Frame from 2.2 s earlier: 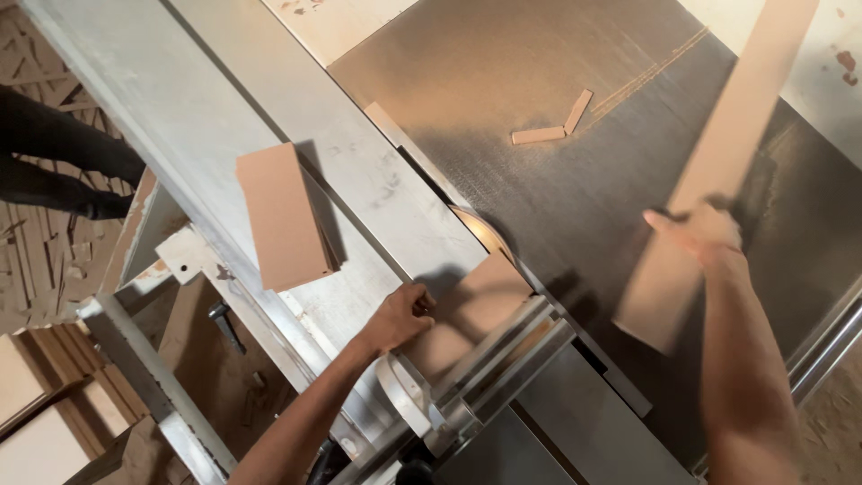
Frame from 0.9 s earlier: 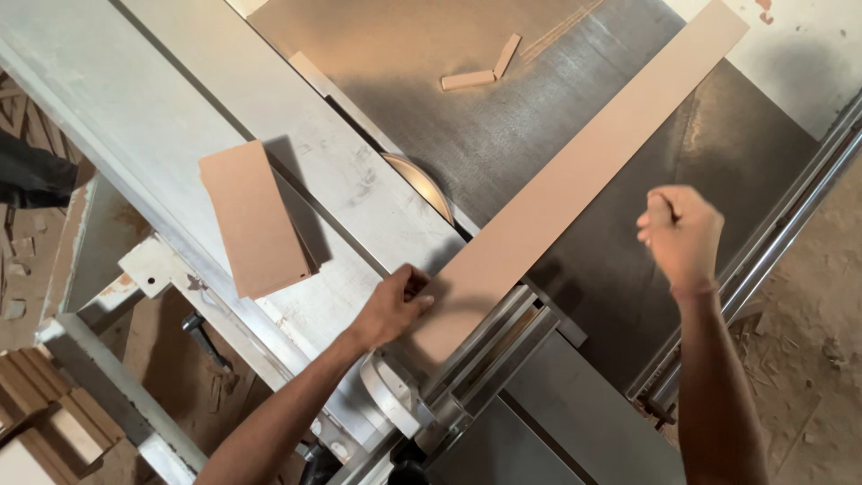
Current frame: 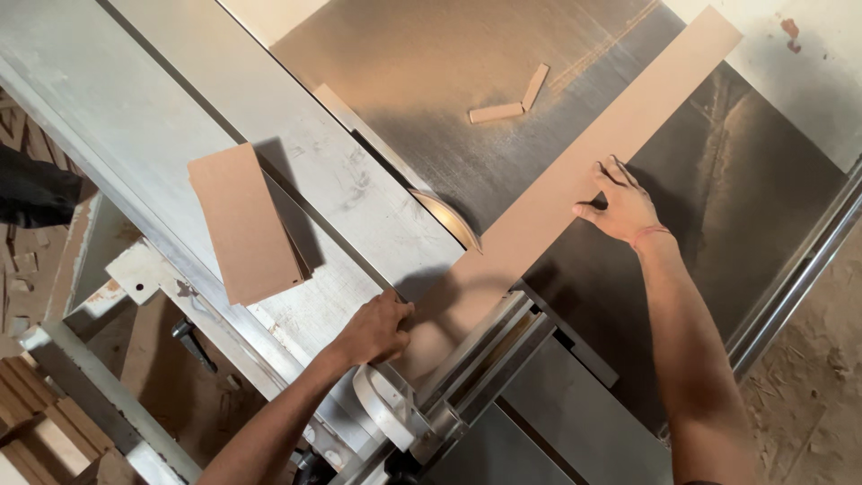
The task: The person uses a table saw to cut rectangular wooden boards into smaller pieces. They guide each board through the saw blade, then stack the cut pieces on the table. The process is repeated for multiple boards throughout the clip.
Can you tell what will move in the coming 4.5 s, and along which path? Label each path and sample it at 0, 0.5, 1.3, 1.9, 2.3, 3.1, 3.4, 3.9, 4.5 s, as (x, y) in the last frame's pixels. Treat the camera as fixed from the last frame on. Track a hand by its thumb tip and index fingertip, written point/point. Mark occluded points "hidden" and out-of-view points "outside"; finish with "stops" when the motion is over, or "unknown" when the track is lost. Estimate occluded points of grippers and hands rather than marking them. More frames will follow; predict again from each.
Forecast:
long brown MDF strip: (566, 193) (595, 172) (677, 200) (653, 221) (563, 233) (539, 228) (530, 230) (561, 183) (661, 250)
small rectangular MDF piece: hidden hidden (424, 273) (243, 226) stops
left hand: (400, 338)/(406, 321) (405, 346)/(414, 319) (372, 298)/(371, 283) (325, 270)/(330, 260) (423, 314)/(426, 283) (398, 330)/(399, 326) (397, 334)/(395, 329) (403, 330)/(406, 320) (411, 327)/(412, 293)
right hand: (576, 209)/(596, 166) (574, 207)/(596, 163) (618, 232)/(654, 240) (644, 263)/(638, 264) (601, 280)/(589, 275) (571, 219)/(588, 177) (566, 217)/(584, 173) (560, 206)/(582, 162) (629, 243)/(679, 228)

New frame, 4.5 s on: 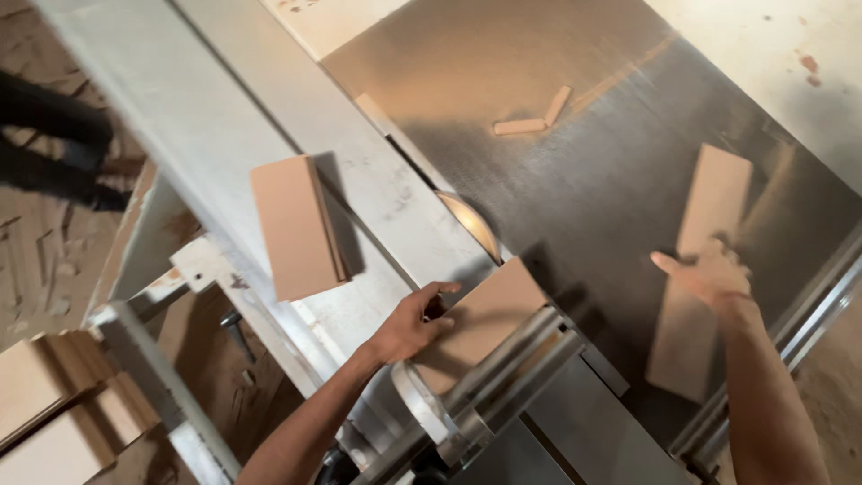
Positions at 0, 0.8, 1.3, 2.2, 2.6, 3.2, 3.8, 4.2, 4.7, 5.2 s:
long brown MDF strip: (700, 272) (654, 275) (541, 273) (525, 276) (523, 276) (557, 234) (650, 292) (653, 277) (576, 245) (545, 260)
small rectangular MDF piece: (478, 325) (294, 220) (294, 220) (294, 220) (294, 220) (294, 220) (294, 220) hidden hidden hidden
small rectangular MDF piece: hidden hidden hidden hidden hidden hidden (467, 300) (309, 213) (294, 219) (294, 219)
left hand: (452, 324)/(454, 292) (403, 262)/(406, 252) (468, 307)/(469, 285) (435, 335)/(435, 327) (439, 339)/(435, 333) (441, 341)/(442, 325) (425, 308)/(427, 291) (281, 229)/(275, 217) (391, 281)/(396, 272) (445, 306)/(449, 299)
right hand: (668, 263)/(720, 252) (691, 268)/(685, 279) (650, 256)/(632, 263) (598, 245)/(602, 206) (596, 239)/(602, 202) (599, 233)/(614, 192) (657, 246)/(706, 240) (687, 216)/(694, 225) (629, 234)/(638, 211) (596, 246)/(604, 224)

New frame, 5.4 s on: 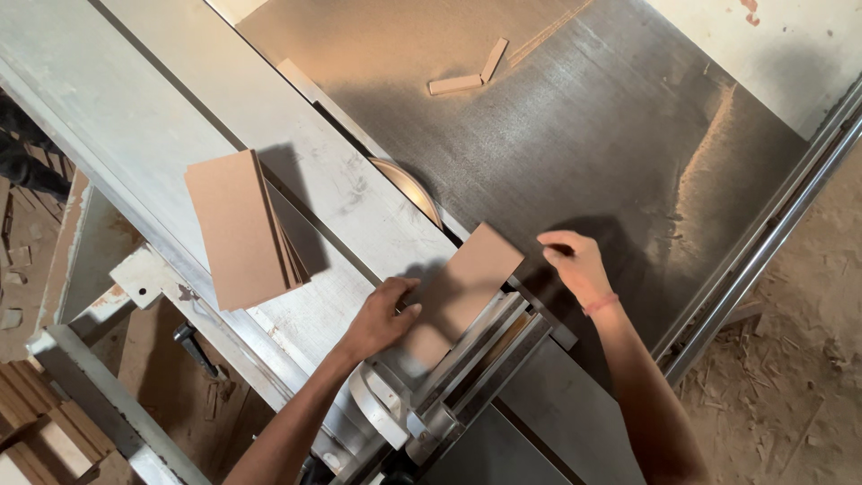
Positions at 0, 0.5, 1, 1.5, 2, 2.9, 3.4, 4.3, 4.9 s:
long brown MDF strip: (458, 294) (453, 313) (452, 318) (441, 325) (431, 321) (219, 258) (206, 270) stops
long brown MDF strip: outside outside outside outside outside outside outside outside (365, 375)
aluminium sliding saw table with crosscut fence: (343, 251) (348, 255) (337, 255) (322, 262) (310, 262) (311, 285) (318, 261) (325, 272) (325, 272)
curved metal flip stop: (380, 404) (380, 404) (380, 404) (380, 404) (380, 404) (380, 404) (380, 404) (406, 413) (374, 440)
left hand: (418, 307)/(416, 280) (410, 333)/(415, 305) (407, 331)/(412, 313) (404, 335)/(410, 309) (406, 323)/(407, 308) (219, 269)/(210, 244) (32, 451)/outside (272, 473)/(227, 416) (305, 435)/(276, 429)
right hand: (546, 254)/(541, 242) (541, 368)/(537, 362) (434, 369)/(457, 367) (434, 369)/(454, 371) (426, 370)/(438, 370) (439, 381)/(447, 368) (445, 350)/(448, 327) (468, 448)/(446, 426) outside/(386, 482)

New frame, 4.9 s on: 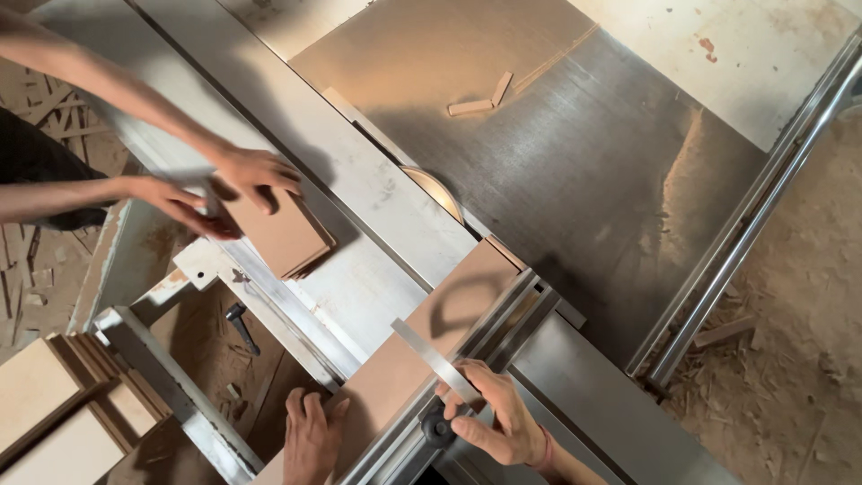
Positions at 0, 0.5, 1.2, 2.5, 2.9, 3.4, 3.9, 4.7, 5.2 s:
long brown MDF strip: (384, 381) (398, 378) (398, 378) (388, 365) (328, 348) (358, 328) (577, 233) (570, 181) (574, 190)
aluminium sliding saw table with crosscut fence: (370, 236) (370, 236) (370, 236) (353, 227) (342, 217) (379, 241) stops
left hand: (346, 404)/(318, 398) (351, 400)/(328, 412) (347, 394)/(320, 413) (353, 393)/(330, 414) (267, 405)/(261, 406) (323, 323)/(281, 294) (521, 370)/(507, 334) (440, 291)/(438, 279) (433, 283)/(432, 279)
right hand: (456, 425)/(445, 400) (434, 411)/(423, 370) (428, 396)/(419, 345) (452, 322)/(463, 311) (468, 302)/(464, 290) (485, 349)/(481, 317) (571, 302)/(572, 293) (584, 155)/(600, 134) (571, 182)/(592, 146)

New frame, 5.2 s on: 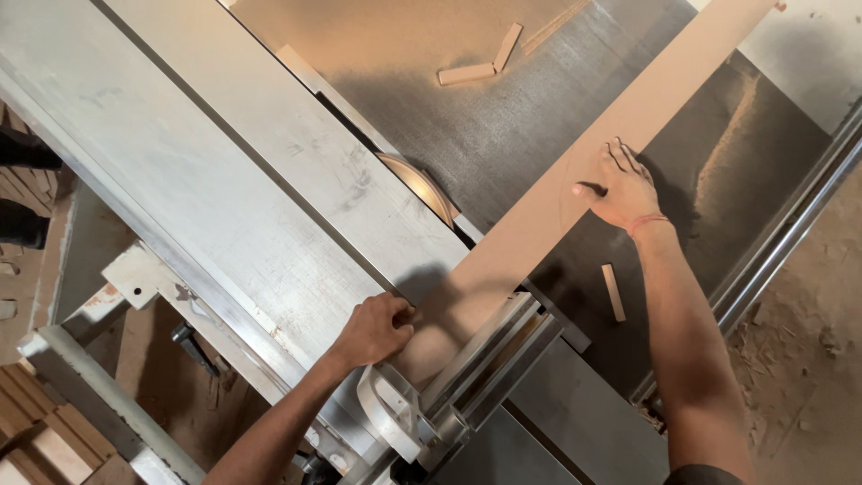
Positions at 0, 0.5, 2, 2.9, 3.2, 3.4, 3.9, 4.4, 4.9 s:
long brown MDF strip: (579, 182) (578, 176) (737, 166) (596, 186) (575, 195) (568, 186) (565, 185) (592, 158) (672, 176)
small rectangular MDF piece: hidden hidden (455, 317) (241, 236) stops
aluminium sliding saw table with crosscut fence: (347, 251) (344, 241) (344, 252) (339, 253) (339, 253) (342, 248) (338, 245) (333, 251) (330, 254)
left hand: (408, 324)/(408, 314) (407, 340)/(404, 333) (422, 328)/(417, 312) (425, 302)/(429, 279) (407, 328)/(411, 314) (407, 329)/(406, 326) (397, 343)/(391, 344) (405, 352)/(403, 346) (416, 333)/(409, 325)
right hand: (577, 188)/(605, 145) (578, 198)/(604, 146) (702, 238)/(747, 212) (611, 235)/(600, 242) (614, 166)/(631, 150) (581, 190)/(603, 155) (576, 203)/(600, 155) (569, 189)/(595, 141) (621, 190)/(665, 193)

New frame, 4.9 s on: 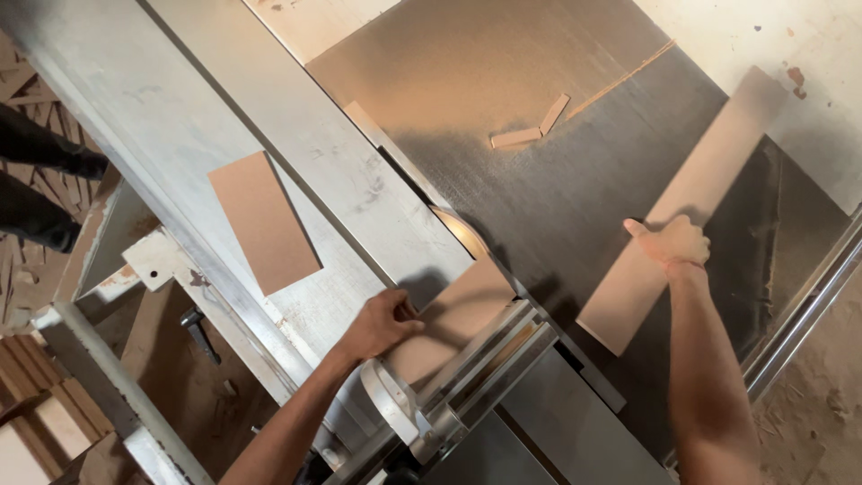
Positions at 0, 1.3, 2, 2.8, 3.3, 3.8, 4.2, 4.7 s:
long brown MDF strip: (680, 213) (538, 235) (540, 237) (569, 205) (648, 250) (682, 244) (612, 248) (501, 259)
small rectangular MDF piece: (448, 321) (260, 212) (260, 212) (260, 212) (260, 212) (260, 212) hidden hidden
small rectangular MDF piece: hidden hidden hidden hidden (437, 315) (285, 216) (268, 213) (268, 213)
left hand: (419, 327)/(413, 321) (422, 303)/(424, 276) (405, 330)/(401, 324) (405, 338)/(406, 329) (416, 322)/(412, 311) (268, 237)/(259, 220) (352, 261)/(357, 254) (418, 305)/(426, 282)
right hand: (630, 221)/(673, 230) (621, 243)/(612, 257) (577, 232)/(595, 190) (574, 219)/(598, 177) (644, 256)/(650, 231) (676, 242)/(692, 247) (638, 248)/(631, 251) (620, 219)/(619, 221)

